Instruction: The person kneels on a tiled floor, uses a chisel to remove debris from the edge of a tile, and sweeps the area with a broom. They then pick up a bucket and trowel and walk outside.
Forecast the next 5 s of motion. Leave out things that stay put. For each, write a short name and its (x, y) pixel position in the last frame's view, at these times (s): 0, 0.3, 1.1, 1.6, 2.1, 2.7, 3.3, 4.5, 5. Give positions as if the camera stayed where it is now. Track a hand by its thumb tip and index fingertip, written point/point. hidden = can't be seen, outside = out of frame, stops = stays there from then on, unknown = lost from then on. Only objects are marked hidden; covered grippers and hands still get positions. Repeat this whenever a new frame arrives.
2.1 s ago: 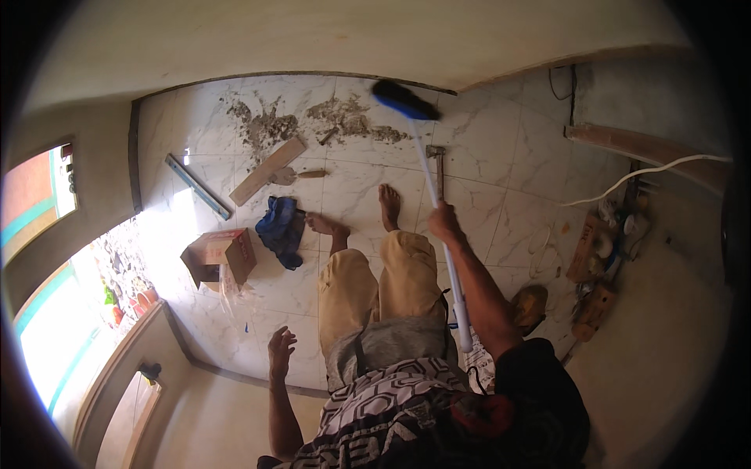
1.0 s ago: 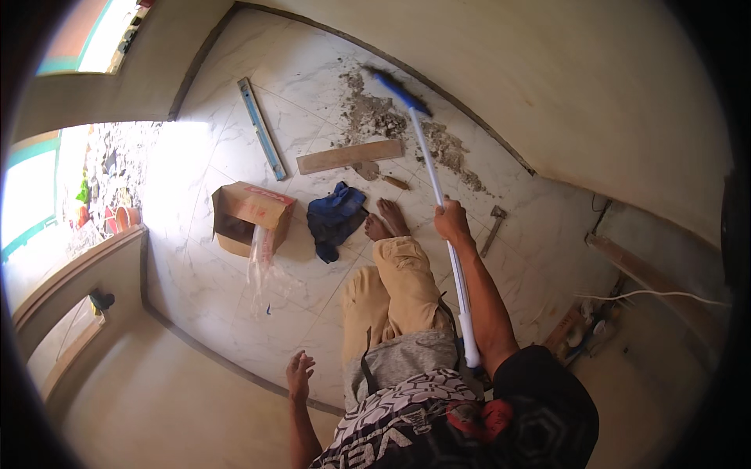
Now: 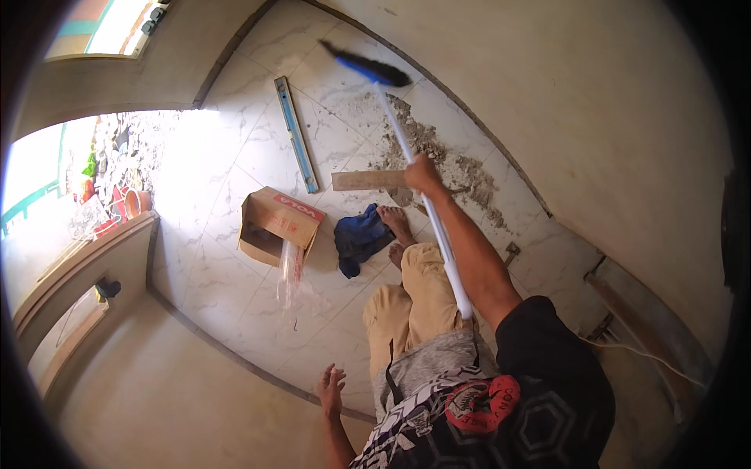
blue broom with white handle: (397, 127) (385, 109) (457, 172) (510, 223) (443, 151) (448, 216) (501, 244) (451, 182) (435, 131)
left hand: (333, 370)/(334, 365) (331, 366)/(331, 361) (319, 346)/(318, 341) (319, 349)/(318, 344) (312, 337)/(310, 331) (291, 337)/(289, 331) (282, 320)/(278, 312) (300, 316)/(299, 309) (292, 320)/(293, 313)
right hand: (409, 169)/(414, 168) (398, 153)/(402, 151) (469, 226)/(475, 220) (508, 266)/(508, 265) (441, 193)/(443, 192) (447, 273)/(448, 263) (489, 278)/(493, 271) (458, 228)/(461, 226) (443, 171)/(446, 175)

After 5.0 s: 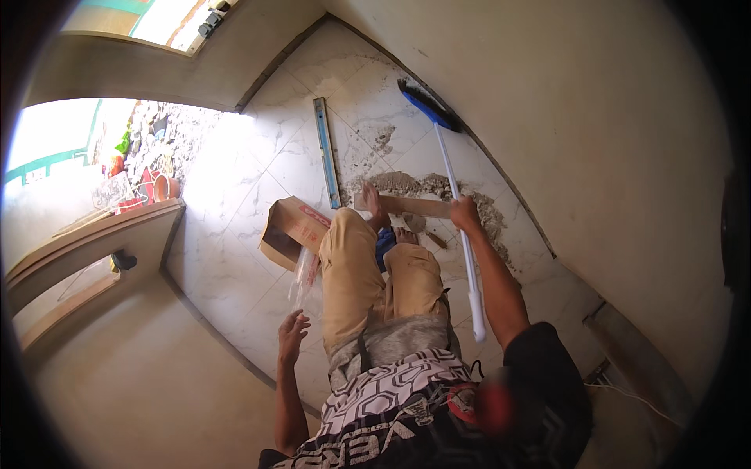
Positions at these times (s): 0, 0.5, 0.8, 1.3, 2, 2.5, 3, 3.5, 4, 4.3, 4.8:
blue broom with white handle: (449, 168) (410, 131) (391, 105) (370, 69) (353, 41) (309, 56) (301, 63) (368, 146) (299, 88) (386, 166) (320, 86)
left hand: (301, 315)/(302, 310) (272, 257)/(278, 258) (230, 189)/(237, 191) (224, 169)/(232, 176) (214, 152)/(221, 162) (186, 188)/(194, 198) (148, 185)/(153, 191) (145, 166)/(149, 170) (151, 136)/(155, 139) (151, 147)/(154, 152) (162, 127)/(168, 129)
right hand: (453, 204)/(455, 208) (423, 163)/(425, 173) (413, 151)/(417, 160) (392, 98)/(399, 108) (371, 61)/(382, 67) (307, 75)/(316, 75) (290, 90)/(296, 95) (335, 169)/(341, 178) (275, 124)/(286, 127) (355, 184)/(359, 192) (298, 124)/(311, 126)

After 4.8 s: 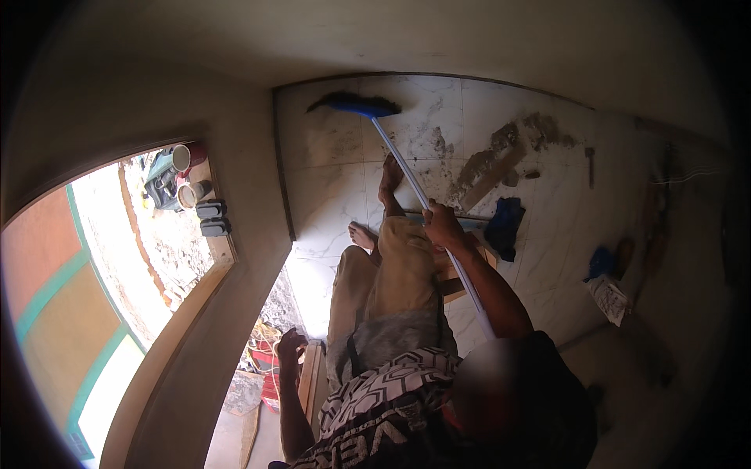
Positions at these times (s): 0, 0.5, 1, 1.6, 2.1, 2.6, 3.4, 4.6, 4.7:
blue broom with white handle: (402, 164) (386, 165) (352, 171) (355, 198) (345, 241) (418, 163) (432, 165) (403, 214) (399, 224)
left hand: (295, 338)/(296, 331) (319, 354)/(321, 349) (327, 365)/(329, 360) (322, 369)/(325, 363) (324, 370)/(327, 365) (315, 366)/(317, 361) (300, 362)/(301, 357) (323, 367)/(326, 362) (323, 365)/(326, 360)
right hand: (431, 214)/(435, 203) (415, 206)/(419, 201) (382, 215)/(388, 204) (390, 242)/(391, 233) (379, 270)/(381, 260) (428, 207)/(432, 207) (438, 205)/(440, 207) (430, 251)/(436, 252) (424, 262)/(429, 262)

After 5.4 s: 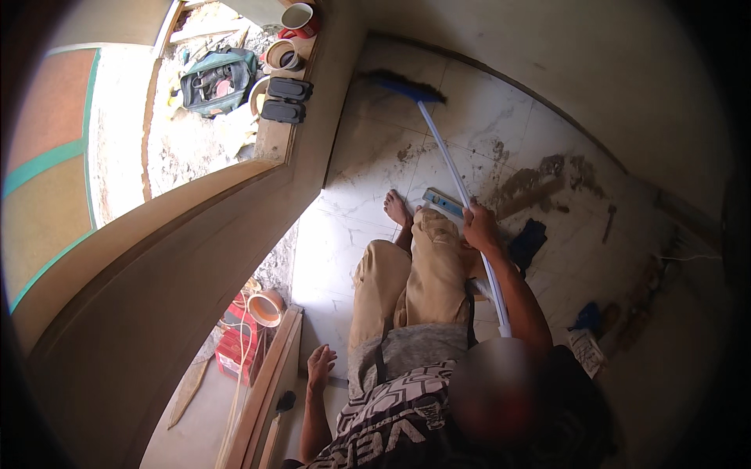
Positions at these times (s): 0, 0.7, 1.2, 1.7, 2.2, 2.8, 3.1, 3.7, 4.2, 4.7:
blue broom with white handle: (446, 155) (443, 130) (417, 259) (406, 232) (496, 221) (445, 275) (492, 192) (456, 230) (389, 285) (394, 303)
left hand: (326, 348)/(329, 345) (327, 340)/(328, 336) (343, 350)/(344, 345) (338, 379)/(337, 373) (336, 385)/(336, 381) (337, 373)/(335, 367) (341, 374)/(339, 368) (343, 380)/(342, 375) (339, 380)/(341, 374) (300, 378)/(302, 371)
right hand: (466, 207)/(471, 198) (454, 177)/(459, 169) (446, 308)/(448, 291) (419, 275)/(423, 262) (499, 277)/(503, 266) (462, 326)/(466, 313) (495, 237)/(499, 227) (472, 285)/(477, 272) (415, 320)/(418, 306) (405, 329)/(409, 328)

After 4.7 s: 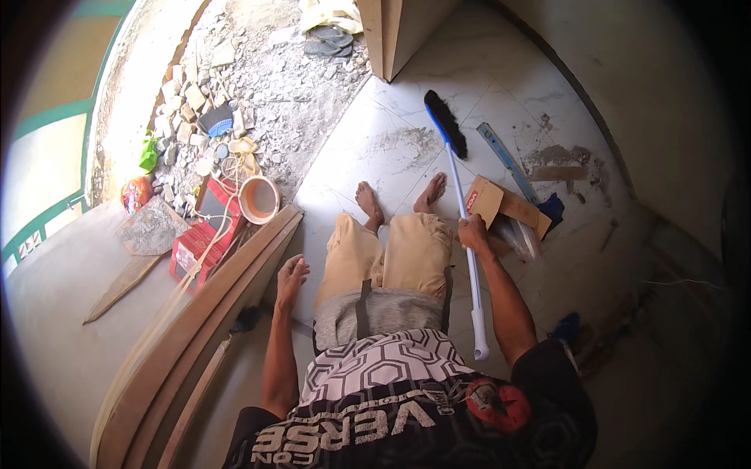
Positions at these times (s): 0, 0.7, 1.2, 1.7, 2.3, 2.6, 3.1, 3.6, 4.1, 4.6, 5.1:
blue broom with white handle: (458, 184) (378, 217) (418, 221) (311, 210) (482, 323) (573, 388) (399, 353) (281, 436) outside (196, 451) (208, 359)
left hand: (303, 260)/(303, 256) (287, 279)/(290, 277) (290, 271)/(293, 268) (275, 272)/(278, 268) (336, 232)/(337, 220) (424, 246)/(435, 216) (407, 258)/(402, 254) (301, 331)/(304, 332) (262, 302)/(267, 304) (251, 326)/(259, 324) (251, 323)/(256, 331)
right hand: (463, 219)/(463, 223) (409, 240)/(408, 248) (441, 269)/(439, 270) (340, 200)/(339, 209) (422, 267)/(419, 263) (425, 219)/(424, 221) (424, 248)/(414, 249) (477, 225)/(480, 234) (480, 282)/(479, 286) (491, 272)/(496, 271) (476, 117)/(474, 113)

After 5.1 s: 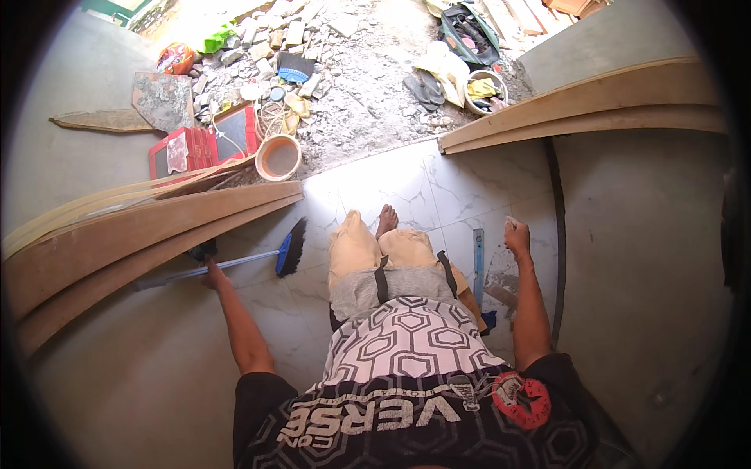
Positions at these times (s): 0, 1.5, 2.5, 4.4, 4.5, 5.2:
blue broom with white handle: (229, 264) hidden (237, 245) (237, 245) (237, 245) hidden
trowel with wooden handle: (512, 318) (512, 318) (512, 318) (512, 318) (512, 318) (530, 314)
left hand: (208, 254)/(204, 265) (364, 58)/(362, 60) (444, 38)/(440, 39) (529, 287)/(524, 285) (527, 285)/(522, 283) (510, 234)/(500, 227)
right hand: (505, 225)/(503, 221) (616, 82)/(660, 148) (609, 58)/(646, 94) (498, 306)/(496, 304) (496, 305)/(494, 303) (515, 320)/(513, 321)

